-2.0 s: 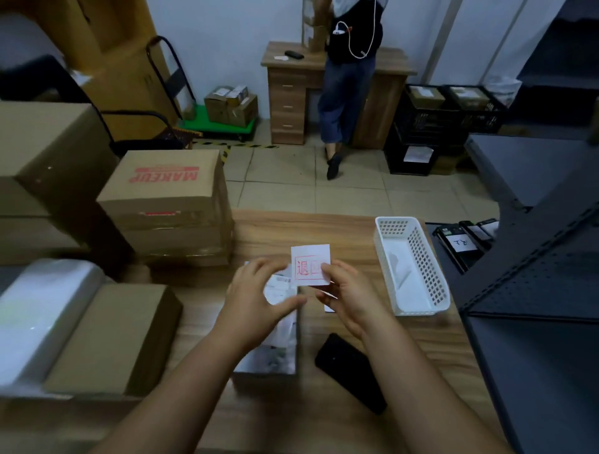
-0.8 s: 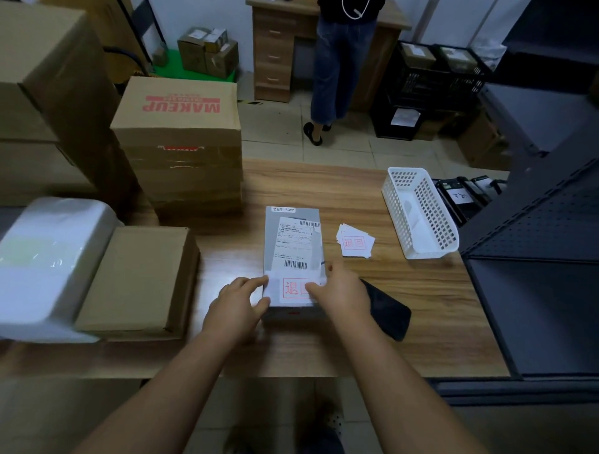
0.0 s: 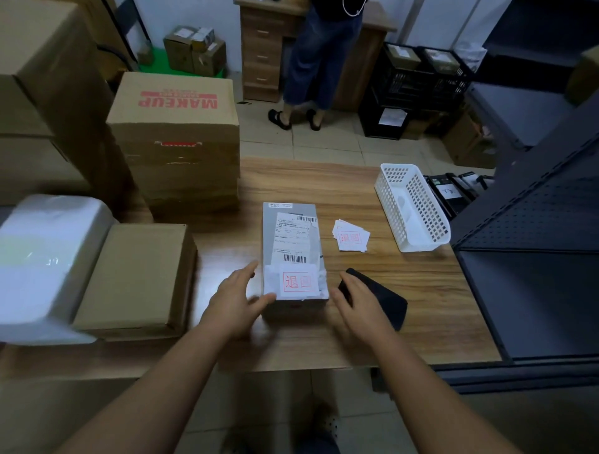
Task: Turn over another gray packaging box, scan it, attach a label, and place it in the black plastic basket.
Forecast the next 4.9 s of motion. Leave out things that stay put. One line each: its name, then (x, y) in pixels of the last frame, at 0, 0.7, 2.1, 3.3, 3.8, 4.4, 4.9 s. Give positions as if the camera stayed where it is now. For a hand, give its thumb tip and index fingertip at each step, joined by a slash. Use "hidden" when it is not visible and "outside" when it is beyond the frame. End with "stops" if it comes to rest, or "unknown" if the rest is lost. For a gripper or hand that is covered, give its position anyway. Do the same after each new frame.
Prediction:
gray packaging box: (294, 253) (359, 122) hidden hidden hidden hidden hidden
left hand: (272, 294)/(255, 260) (338, 245)/(328, 156) unknown
right hand: (331, 289)/(343, 272) (374, 239)/(401, 159) unknown

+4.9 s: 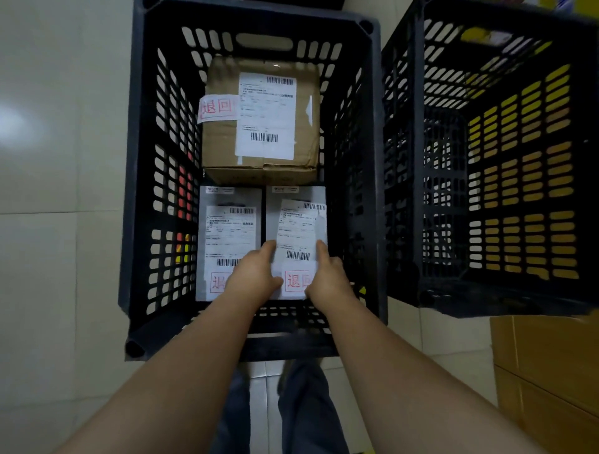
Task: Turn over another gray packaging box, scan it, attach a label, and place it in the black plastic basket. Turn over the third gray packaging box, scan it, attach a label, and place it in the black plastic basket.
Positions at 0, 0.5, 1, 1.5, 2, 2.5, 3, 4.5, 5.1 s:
gray packaging box: (297, 242) (297, 242) (304, 370) (304, 370) hidden hidden hidden hidden hidden

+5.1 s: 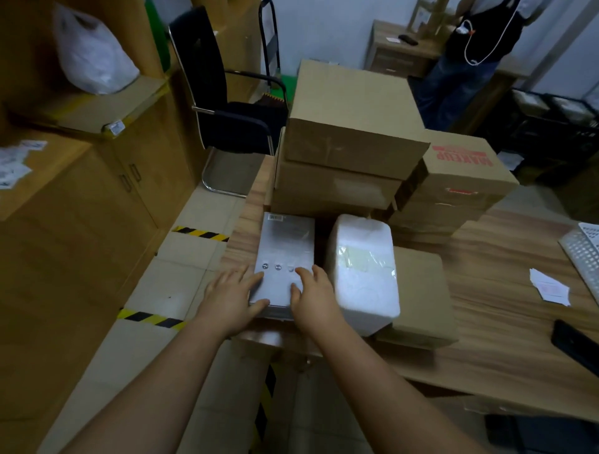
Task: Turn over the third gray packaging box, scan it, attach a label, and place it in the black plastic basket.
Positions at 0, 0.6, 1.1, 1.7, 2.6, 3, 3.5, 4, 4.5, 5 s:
gray packaging box with torn stickers: (285, 262) (275, 272) (307, 210) (500, 223) (473, 296) (481, 307) (478, 295) (476, 290) stops
black handheld scanner: (577, 345) (577, 345) (577, 345) (577, 345) (577, 345) (577, 345) (576, 349) (573, 346) outside outside
left hand: (268, 296)/(261, 267) (259, 317)/(248, 276) (294, 303)/(267, 238) (546, 336)/(566, 259) (527, 347)/(515, 300) (524, 349)/(493, 306) (524, 340)/(504, 309) (545, 344)/(523, 312) (518, 354)/(513, 336) (522, 350)/(516, 322)
right hand: (295, 283)/(298, 264) (280, 304)/(292, 275) (328, 284)/(348, 237) (581, 318)/(596, 270) (541, 331)/(536, 315) (535, 323)/(536, 309) (594, 340)/(593, 317) outside outside outside

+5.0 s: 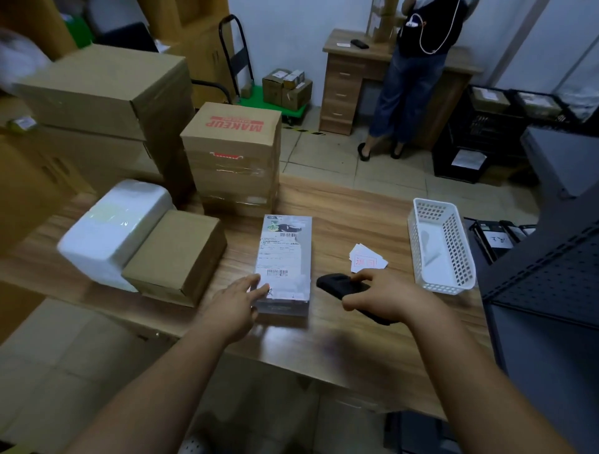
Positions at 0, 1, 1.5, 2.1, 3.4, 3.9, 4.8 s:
black handheld scanner: (353, 296) (358, 293) (362, 319) stops
white label with red stamp: (370, 262) (370, 262) (370, 262) (371, 261) (311, 192) (350, 160) (363, 131)
left hand: (257, 305)/(267, 280) (293, 289)/(286, 270) (313, 278)/(302, 252) (311, 279)/(303, 251) (289, 185)/(278, 168) (324, 147)/(311, 109) (374, 154)/(383, 120)
right hand: (344, 302)/(344, 279) (352, 310)/(356, 279) (357, 281)/(367, 266) (364, 269)/(377, 256) (338, 208)/(333, 208) (372, 187)/(371, 189) (386, 140)/(372, 143)

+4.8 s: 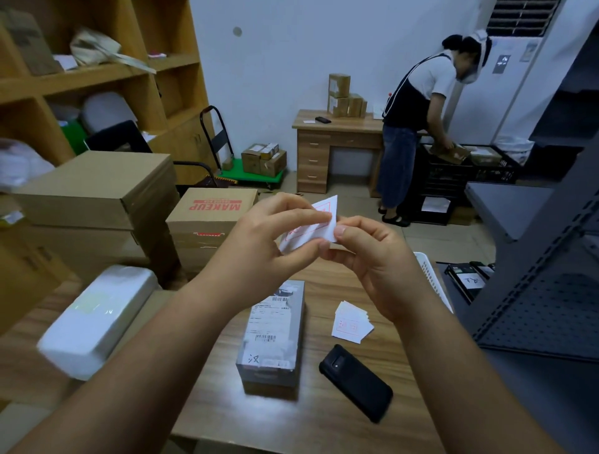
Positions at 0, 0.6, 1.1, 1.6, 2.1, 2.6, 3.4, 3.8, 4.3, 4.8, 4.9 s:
white label with red stamp: (314, 225) (302, 214) (293, 214) (278, 209) (268, 196) (337, 228) (361, 261) (334, 268) (272, 300) (272, 338) (288, 333)
label backing paper: hidden hidden hidden hidden hidden (342, 232) (415, 296) stops
left hand: (325, 241)/(330, 213) (311, 224)/(316, 209) (297, 226)/(306, 209) (280, 229)/(283, 216) (252, 190)/(259, 195) (329, 221)/(334, 225) (353, 258)/(358, 261) (333, 264)/(336, 267) (250, 295)/(251, 299) (249, 328)/(249, 334) (245, 329)/(243, 323)
right hand: (333, 228)/(323, 232) (321, 235)/(313, 231) (308, 233)/(302, 231) (283, 228)/(277, 229) (288, 208)/(285, 206) (344, 232)/(337, 232) (424, 294)/(429, 288) (350, 260)/(337, 269) (276, 295)/(269, 295) (283, 329)/(283, 328) (296, 328)/(295, 329)

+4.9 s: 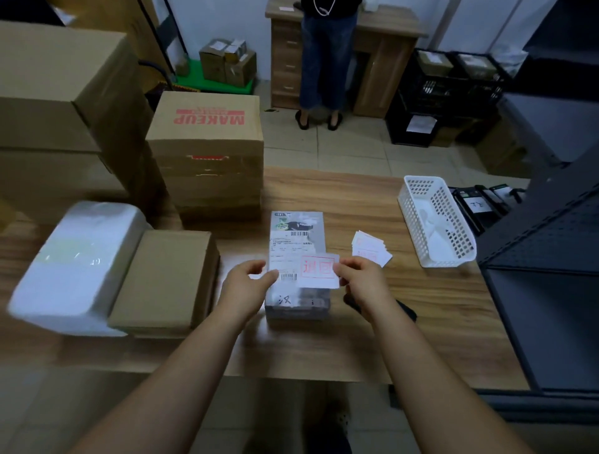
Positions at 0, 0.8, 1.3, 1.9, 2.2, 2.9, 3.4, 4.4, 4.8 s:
gray packaging box with torn stickers: (296, 260) (297, 262) (298, 262) (298, 261) (299, 262) (298, 260) (299, 259) outside hidden
white label with red stamp: (318, 271) (300, 295) (306, 296) (303, 293) (302, 294) (308, 290) stops
left hand: (275, 271)/(268, 264) (270, 297)/(268, 272) (271, 297)/(270, 271) (273, 294)/(271, 270) (273, 295)/(270, 270) (286, 302)/(271, 268) (294, 311)/(263, 264) (278, 220)/(183, 13) unknown
right hand: (333, 266)/(332, 267) (313, 288)/(314, 286) (316, 287)/(321, 289) (297, 310)/(297, 291) (301, 309)/(306, 279) (326, 305)/(325, 273) (315, 313)/(326, 257) (351, 220)/(436, 4) unknown

